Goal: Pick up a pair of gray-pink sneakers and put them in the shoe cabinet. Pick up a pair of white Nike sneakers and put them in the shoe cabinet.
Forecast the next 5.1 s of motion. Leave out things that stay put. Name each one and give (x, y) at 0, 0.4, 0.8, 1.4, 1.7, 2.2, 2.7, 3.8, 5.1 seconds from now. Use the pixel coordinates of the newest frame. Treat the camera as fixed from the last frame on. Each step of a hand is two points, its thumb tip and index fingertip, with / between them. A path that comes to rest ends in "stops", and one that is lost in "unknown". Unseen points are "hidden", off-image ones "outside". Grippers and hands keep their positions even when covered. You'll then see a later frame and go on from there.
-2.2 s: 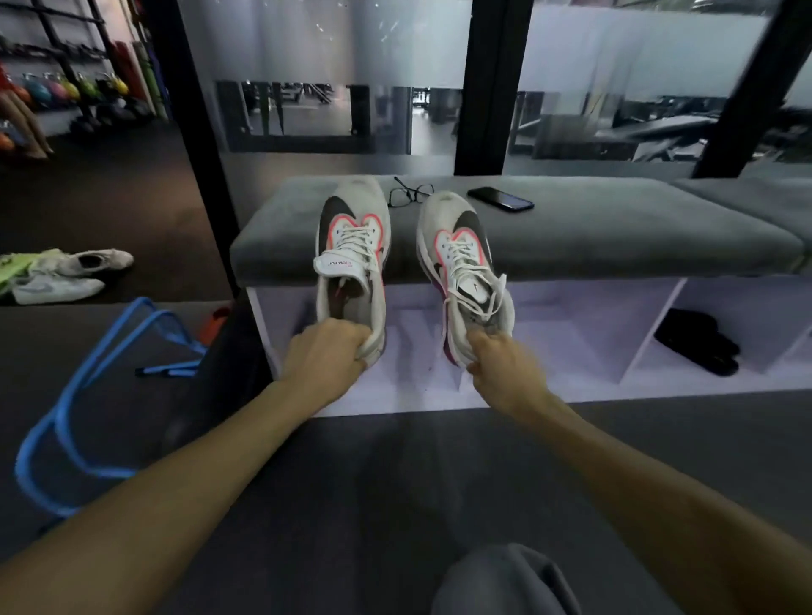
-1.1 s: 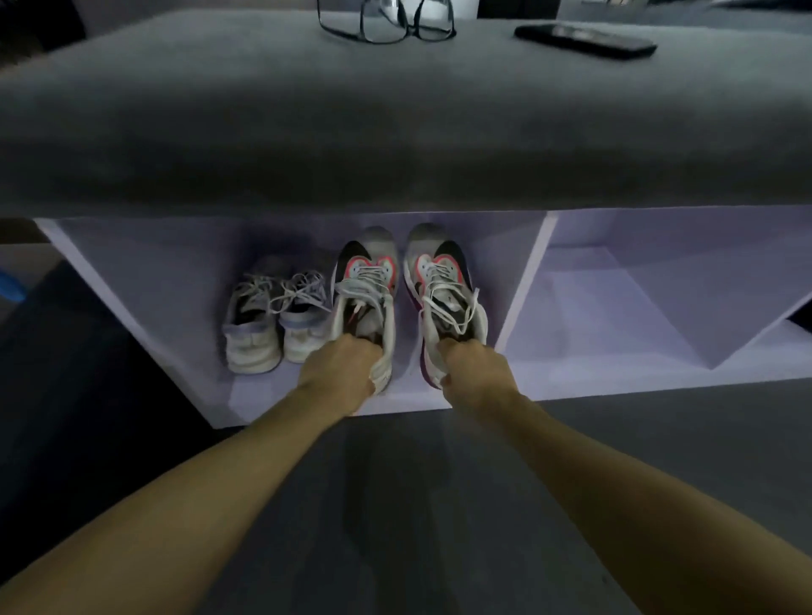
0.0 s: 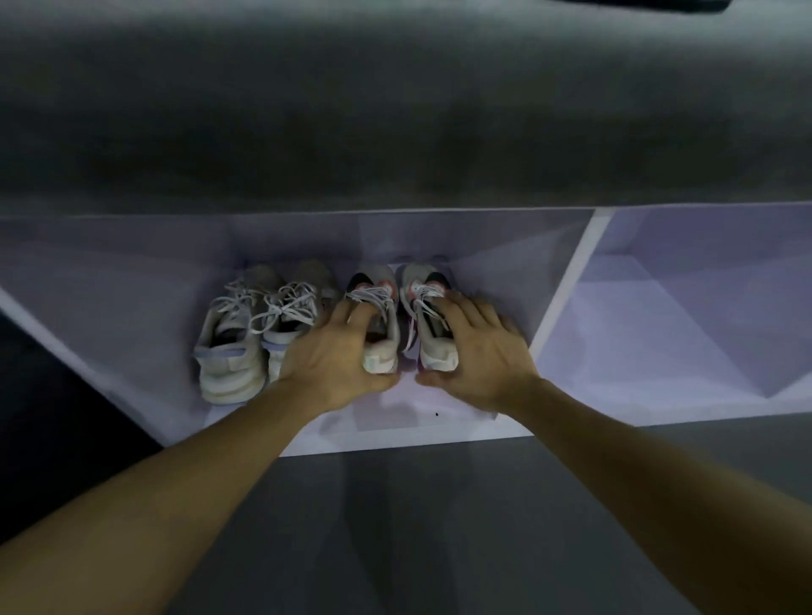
left hand: (402, 379)/(372, 313) (393, 448)/(340, 287) unknown
right hand: (416, 375)/(437, 294) (434, 466)/(490, 265) unknown

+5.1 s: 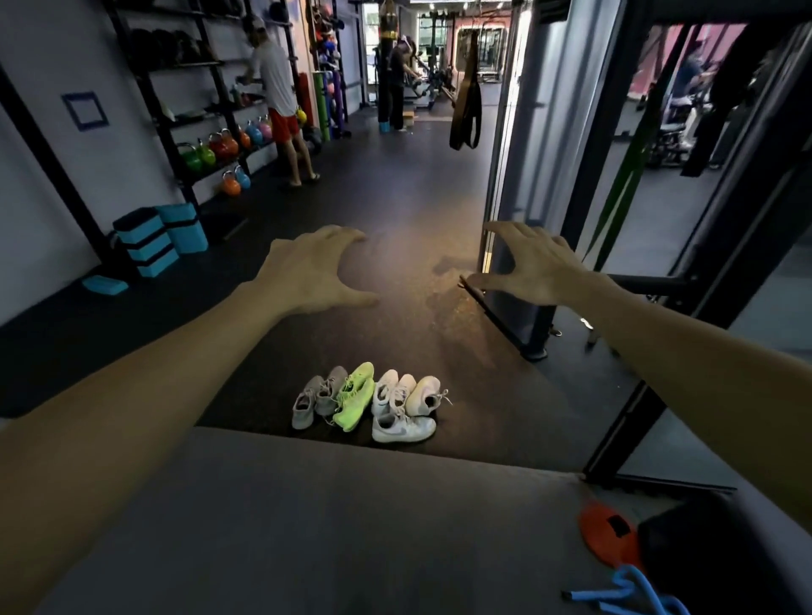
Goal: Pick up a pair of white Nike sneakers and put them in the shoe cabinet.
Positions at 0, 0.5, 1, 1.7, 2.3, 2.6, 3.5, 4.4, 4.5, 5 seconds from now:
white Nike sneaker: (424, 396) (424, 396) (424, 396) (424, 396) (428, 394) (432, 400) (427, 395) (478, 274) (486, 249) (514, 95)
white Nike sneaker: (403, 429) (403, 429) (403, 429) (403, 429) (403, 429) (398, 431) (403, 440) (507, 299) (515, 272) (565, 94)
left hand: (381, 297)/(364, 231) (379, 231)/(379, 198) (419, 225)/(423, 207) (423, 336)/(436, 329) (406, 406)/(421, 405) (417, 411)/(430, 409) (416, 403)/(416, 396) (454, 285)/(455, 286) (461, 259)/(463, 260) (475, 134)/(469, 131)
right hand: (469, 277)/(485, 221) (430, 223)/(453, 196) (453, 223)/(473, 208) (451, 327)/(466, 325) (406, 406)/(412, 407) (397, 410)/(401, 412) (382, 429)/(383, 429) (469, 309)/(468, 307) (480, 282)/(479, 281) (513, 142)/(511, 142)

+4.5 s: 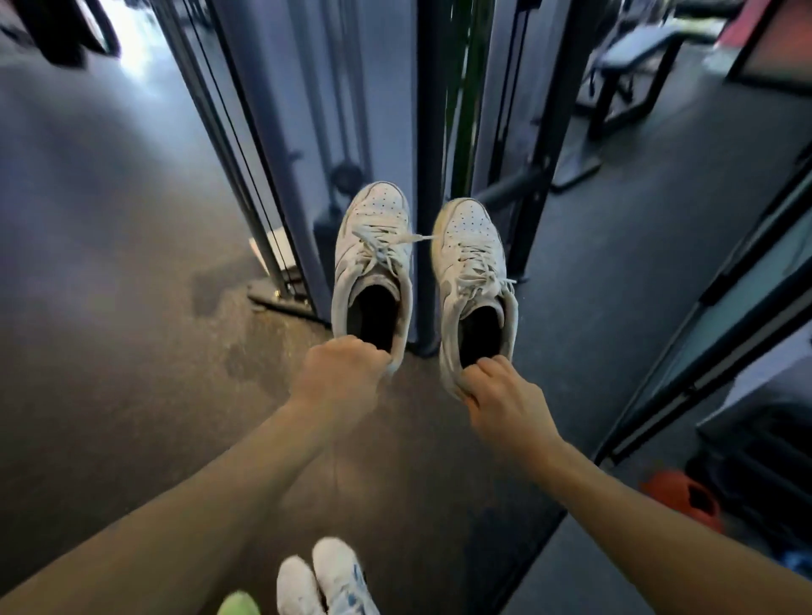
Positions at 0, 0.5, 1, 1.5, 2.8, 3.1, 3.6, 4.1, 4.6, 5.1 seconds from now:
white Nike sneaker: (373, 273) outside hidden hidden hidden hidden hidden hidden hidden hidden

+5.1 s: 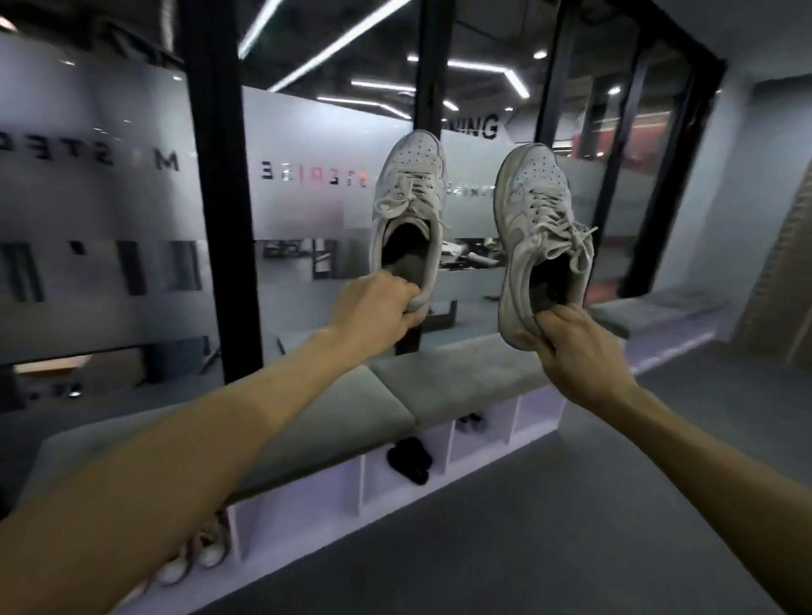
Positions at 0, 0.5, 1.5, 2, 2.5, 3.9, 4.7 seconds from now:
white Nike sneaker: (409, 222) (267, 239) (258, 320) (250, 458) (261, 566) (252, 524) (259, 526)
white Nike sneaker: (543, 243) (394, 241) (319, 303) (308, 426) (318, 529) (279, 511) (278, 516)
left hand: (427, 309)/(405, 314) (317, 309)/(293, 319) (290, 368)/(276, 374) (280, 500)/(269, 513) (292, 607)/outside (265, 539)/(260, 538) (280, 545)/(263, 522)
right hand: (527, 332)/(540, 344) (400, 310)/(413, 315) (324, 356)/(331, 358) (316, 482)/(321, 483) (327, 587)/(335, 588) (277, 528)/(278, 526) (281, 540)/(284, 512)

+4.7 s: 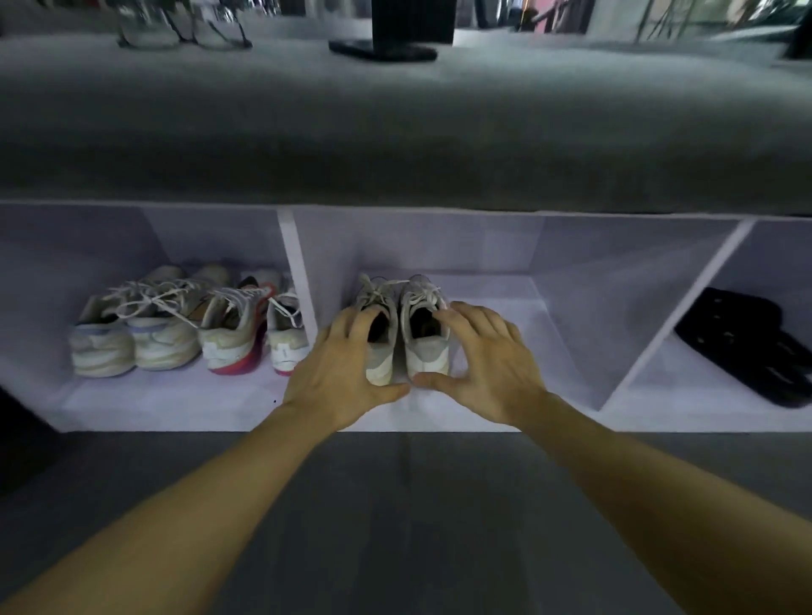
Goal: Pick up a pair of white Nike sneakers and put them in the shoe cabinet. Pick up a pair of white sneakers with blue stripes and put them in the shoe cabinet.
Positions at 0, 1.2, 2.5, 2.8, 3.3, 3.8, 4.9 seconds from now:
white Nike sneaker: (377, 330) hidden (357, 331) (357, 331) (357, 331) hidden hidden

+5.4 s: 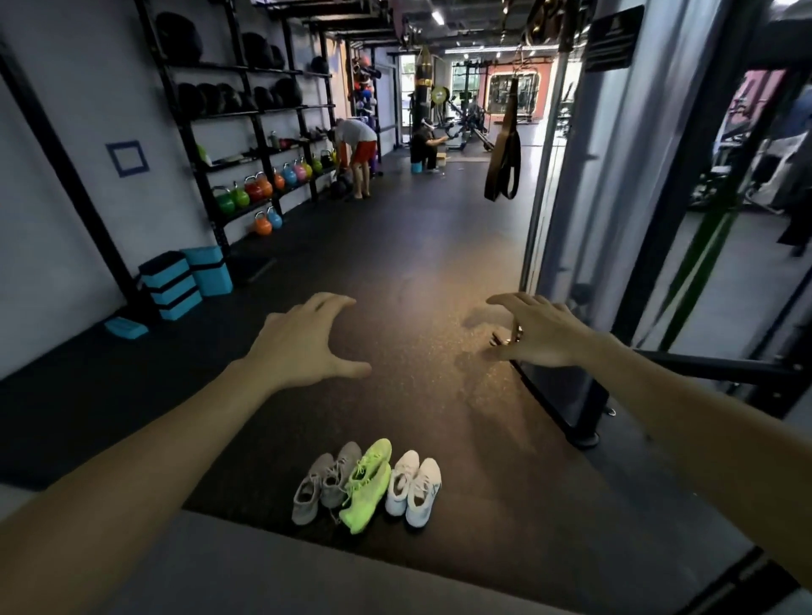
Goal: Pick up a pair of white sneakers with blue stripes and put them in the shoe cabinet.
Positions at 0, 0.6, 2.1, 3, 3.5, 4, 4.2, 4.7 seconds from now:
white sneaker with blue stripes: (402, 482) (402, 482) (402, 475) (407, 444) (417, 294) (407, 135) (399, 94) (382, 59)
white sneaker with blue stripes: (424, 491) (424, 491) (425, 488) (437, 456) (450, 306) (451, 146) (449, 103) (474, 63)
left hand: (374, 364)/(356, 295) (372, 282)/(367, 252) (396, 499)/(400, 494) (403, 464)/(407, 461) (410, 319)/(413, 317) (386, 194)/(393, 181) (378, 167)/(383, 151) (378, 142)/(372, 132)
right hand: (478, 350)/(485, 294) (429, 284)/(440, 255) (407, 503)/(412, 499) (427, 482)/(426, 473) (434, 335)/(434, 328) (433, 197)/(434, 183) (430, 166)/(430, 148) (446, 148)/(447, 134)

